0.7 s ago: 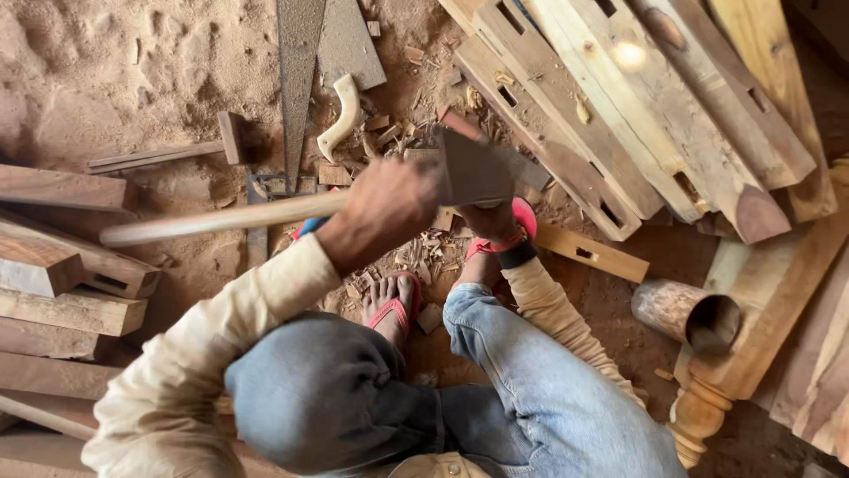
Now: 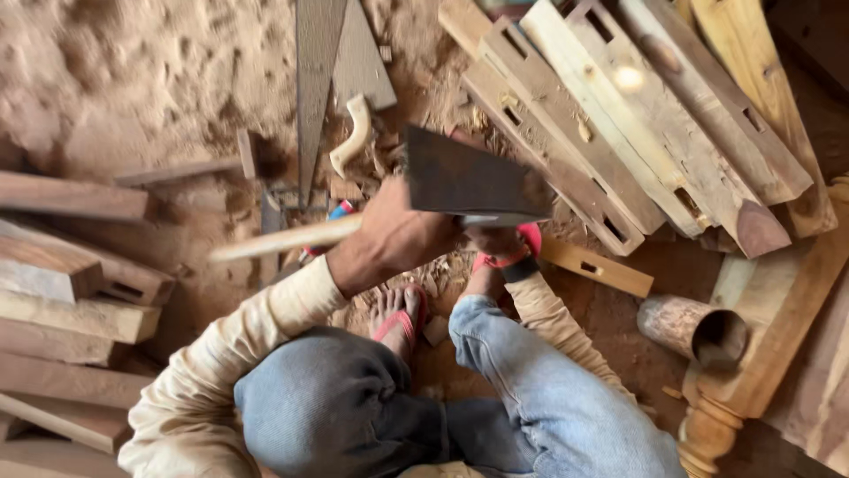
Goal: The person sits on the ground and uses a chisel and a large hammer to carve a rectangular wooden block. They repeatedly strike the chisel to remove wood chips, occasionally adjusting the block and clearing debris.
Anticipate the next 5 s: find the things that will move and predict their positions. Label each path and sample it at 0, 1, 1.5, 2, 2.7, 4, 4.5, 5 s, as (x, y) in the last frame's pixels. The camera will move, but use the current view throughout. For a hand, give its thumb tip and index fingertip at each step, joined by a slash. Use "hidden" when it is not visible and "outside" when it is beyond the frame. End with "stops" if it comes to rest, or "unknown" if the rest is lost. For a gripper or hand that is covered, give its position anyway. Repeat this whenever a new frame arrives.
large steel-headed hammer with wooden handle: (458, 183) (344, 161) (340, 152) (345, 150) (368, 175) (428, 192) (393, 178) (338, 187)
wood-handled chisel: hidden (485, 183) (498, 198) (499, 205) (479, 209) hidden (467, 202) (499, 199)
left hand: (460, 213)/(468, 185) (420, 194)/(419, 155) (419, 182)/(415, 147) (423, 178)/(421, 143) (439, 199)/(430, 150) (427, 193)/(422, 167) (401, 192)/(393, 189) (423, 214)/(407, 152)
right hand: (459, 210)/(461, 190) (471, 173)/(488, 151) (504, 181)/(506, 192) (504, 190)/(502, 200) (450, 205)/(455, 201) (435, 211)/(440, 184) (436, 209)/(445, 178) (492, 188)/(496, 198)

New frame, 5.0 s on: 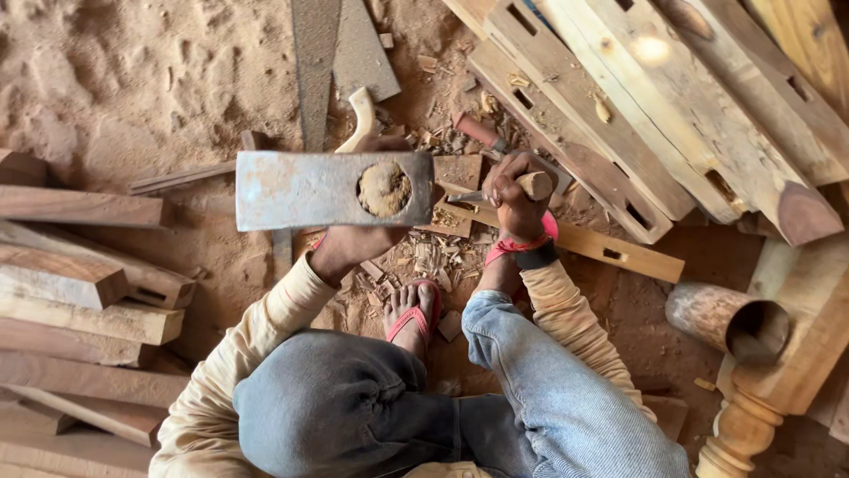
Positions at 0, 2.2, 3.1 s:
large steel-headed hammer with wooden handle: (337, 190) (392, 213) (361, 170)
left hand: (428, 213)/(407, 149) (363, 151)/(376, 127) (404, 176)/(408, 150)
right hand: (502, 178)/(507, 188) (449, 194)/(453, 173) (474, 191)/(480, 185)

